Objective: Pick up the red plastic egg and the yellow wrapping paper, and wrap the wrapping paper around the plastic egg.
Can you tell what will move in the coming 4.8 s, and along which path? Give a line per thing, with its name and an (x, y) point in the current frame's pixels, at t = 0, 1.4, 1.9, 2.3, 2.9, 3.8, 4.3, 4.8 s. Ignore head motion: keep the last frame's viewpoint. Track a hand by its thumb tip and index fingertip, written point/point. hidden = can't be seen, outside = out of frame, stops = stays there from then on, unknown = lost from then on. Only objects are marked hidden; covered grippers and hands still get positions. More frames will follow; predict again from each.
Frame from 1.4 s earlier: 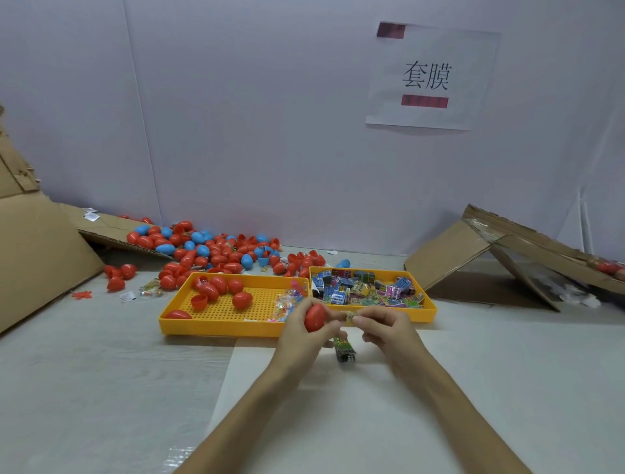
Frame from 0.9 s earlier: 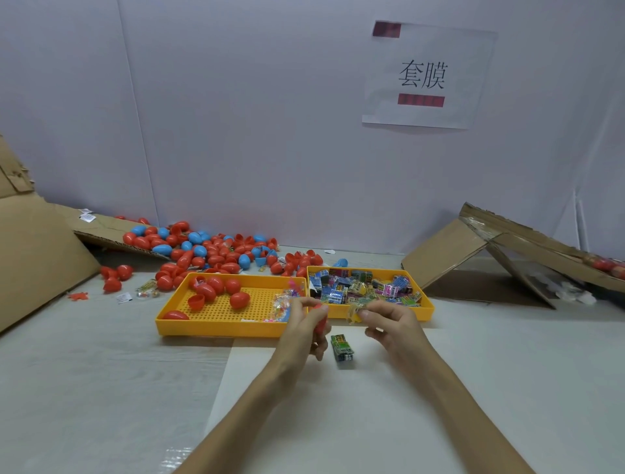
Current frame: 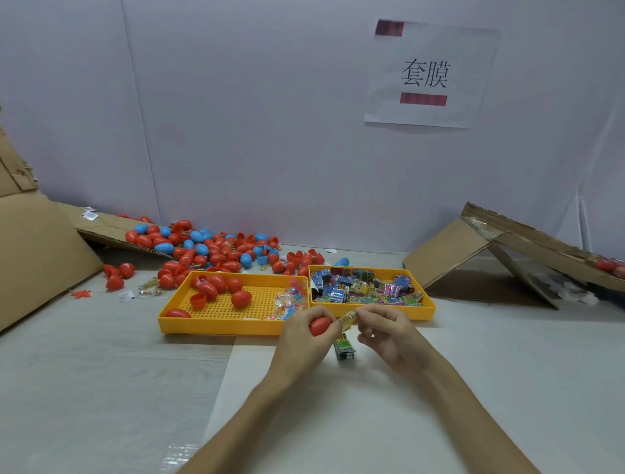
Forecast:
red plastic egg: (319, 325) (336, 316) (337, 317) (337, 317) (337, 319) (333, 323) (332, 324) (336, 319)
left hand: (341, 321)/(341, 326) (346, 321)/(336, 308) (344, 323)/(343, 307) (346, 322)/(345, 308) (344, 324)/(343, 310) stops
right hand: (357, 314)/(352, 320) (355, 315)/(354, 313) (354, 322)/(356, 305) (349, 328)/(351, 306) (350, 318)/(350, 310) (347, 324)/(348, 319) (346, 325)/(346, 321) (348, 310)/(357, 294)

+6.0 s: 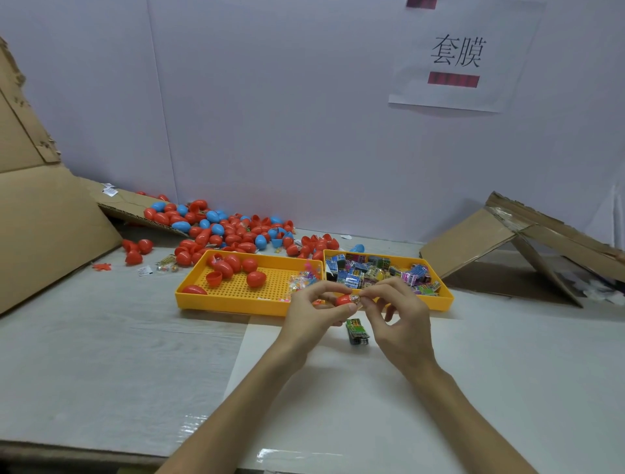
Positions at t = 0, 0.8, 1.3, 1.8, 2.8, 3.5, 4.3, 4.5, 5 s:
red plastic egg: (345, 301) (347, 293) stops
yellow wrapping sleeve: (355, 300) (352, 286) (352, 283) (352, 279) (350, 280) stops
left hand: (358, 305)/(352, 292) (348, 295)/(344, 283) (350, 289)/(350, 281) (351, 289)/(355, 284) (350, 284)/(365, 288) (347, 281)/(371, 288) (346, 278)/(368, 284) (344, 277)/(370, 286) (352, 281)/(372, 289)
right hand: (362, 298)/(360, 296) (349, 305)/(357, 292) (357, 301)/(363, 283) (356, 300)/(366, 279) (356, 301)/(359, 280) stops

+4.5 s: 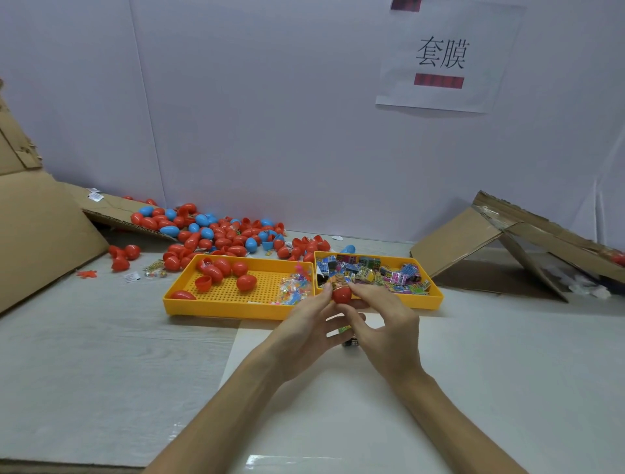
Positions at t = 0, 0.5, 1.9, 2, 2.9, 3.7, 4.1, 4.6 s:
red plastic egg: (342, 292) (342, 294) (350, 294) (350, 294) (350, 306) (342, 302) (340, 304) (343, 309)
yellow wrapping sleeve: (339, 283) (338, 286) (346, 297) (346, 298) (348, 307) (342, 304) (340, 305) (343, 310)
left hand: (334, 279)/(360, 287) (342, 283)/(362, 290) (347, 294)/(353, 282) (347, 294)/(353, 282) (363, 319)/(358, 289) (354, 314)/(345, 286) (354, 314)/(346, 287) (353, 320)/(348, 291)
right hand: (345, 306)/(351, 284) (345, 307)/(349, 280) (356, 294)/(352, 281) (357, 293)/(353, 280) (353, 295)/(348, 298) (352, 299)/(350, 290) (350, 305)/(351, 301) (356, 305)/(355, 310)

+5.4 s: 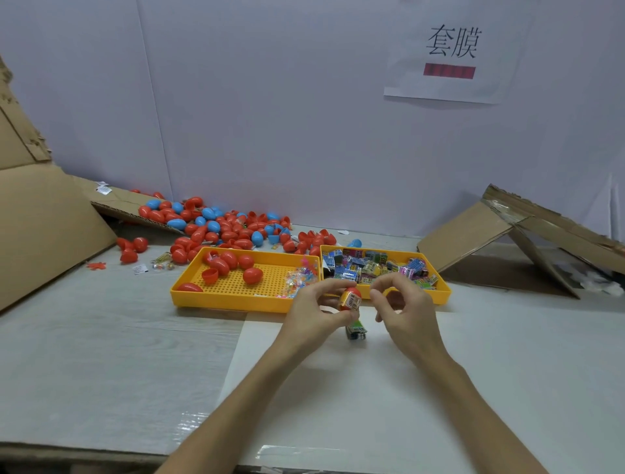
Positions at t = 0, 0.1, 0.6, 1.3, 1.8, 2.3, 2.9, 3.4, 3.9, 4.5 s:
red plastic egg: (350, 299) (346, 299) (352, 306) (354, 310) (357, 314) (357, 300) (354, 291) (349, 291) (350, 294) (350, 297)
yellow wrapping sleeve: (350, 300) (346, 300) (351, 307) (354, 312) (357, 314) (358, 295) (352, 294) (348, 290) (352, 292) (355, 294)
left hand: (357, 313)/(359, 283) (355, 311)/(355, 282) (363, 323)/(361, 293) (367, 324)/(357, 295) (369, 329)/(360, 298) (368, 314)/(360, 285) (351, 286)/(358, 282) (357, 294)/(349, 280) (362, 296)/(353, 281) (359, 292)/(365, 288)
right hand: (372, 290)/(372, 292) (359, 290)/(359, 284) (358, 299)/(359, 297) (356, 301)/(361, 301) (357, 300)/(362, 302) (368, 287)/(362, 291) (359, 291)/(359, 279) (357, 295)/(358, 286) (362, 299)/(362, 299) (366, 299)/(364, 305)

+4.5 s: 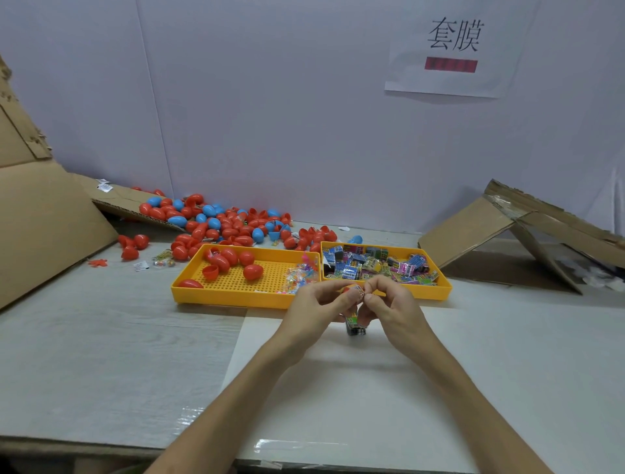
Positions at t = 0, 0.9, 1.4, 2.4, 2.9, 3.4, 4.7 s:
left hand: (358, 287)/(365, 284) (360, 287)/(371, 286) (339, 268)/(357, 281) (364, 291)/(358, 273) (362, 294)/(360, 277) (364, 296)/(360, 275) (344, 275)/(352, 274)
right hand: (366, 294)/(365, 301) (365, 296)/(366, 301) (354, 292)/(356, 277) (359, 290)/(360, 287) (364, 297)/(362, 301) (364, 295)/(366, 301) (350, 294)/(355, 279)

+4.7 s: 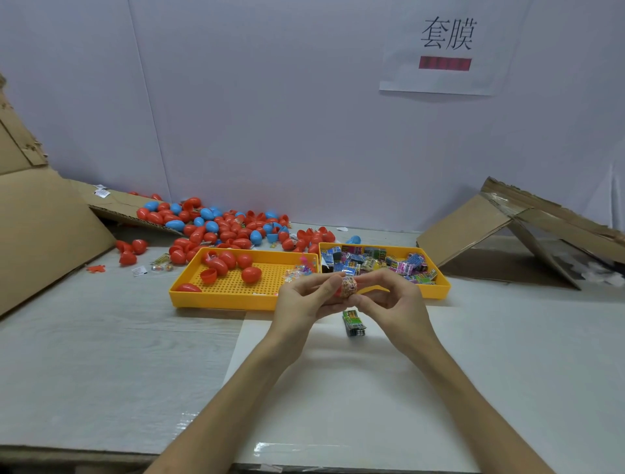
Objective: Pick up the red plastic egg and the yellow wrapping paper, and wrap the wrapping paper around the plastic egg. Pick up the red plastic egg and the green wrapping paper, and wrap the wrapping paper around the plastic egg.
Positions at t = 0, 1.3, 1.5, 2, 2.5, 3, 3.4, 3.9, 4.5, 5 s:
red plastic egg: (345, 286) (348, 290) (350, 287) (423, 216) hidden hidden hidden hidden hidden hidden
yellow wrapping sleeve: (349, 285) (351, 289) (354, 287) (426, 221) hidden hidden hidden hidden hidden hidden
green wrapping sleeve: hidden hidden hidden hidden (356, 329) (355, 327) (361, 326) (364, 305) (350, 297) (356, 299)
left hand: (341, 276)/(349, 275) (352, 298)/(351, 278) (353, 296)/(348, 273) (365, 333)/(371, 321) (352, 336)/(364, 321) (358, 330)/(359, 312) (359, 332)/(358, 310) (363, 305)/(354, 293) (353, 303)/(346, 305) (351, 293)/(349, 302)
right hand: (348, 295)/(352, 280) (357, 297)/(359, 287) (358, 293)/(362, 285) (433, 218)/(422, 220) (374, 281)/(369, 294) (353, 320)/(358, 318) (361, 315)/(360, 313) (367, 299)/(366, 286) (353, 301)/(361, 296) (359, 300)/(356, 297)

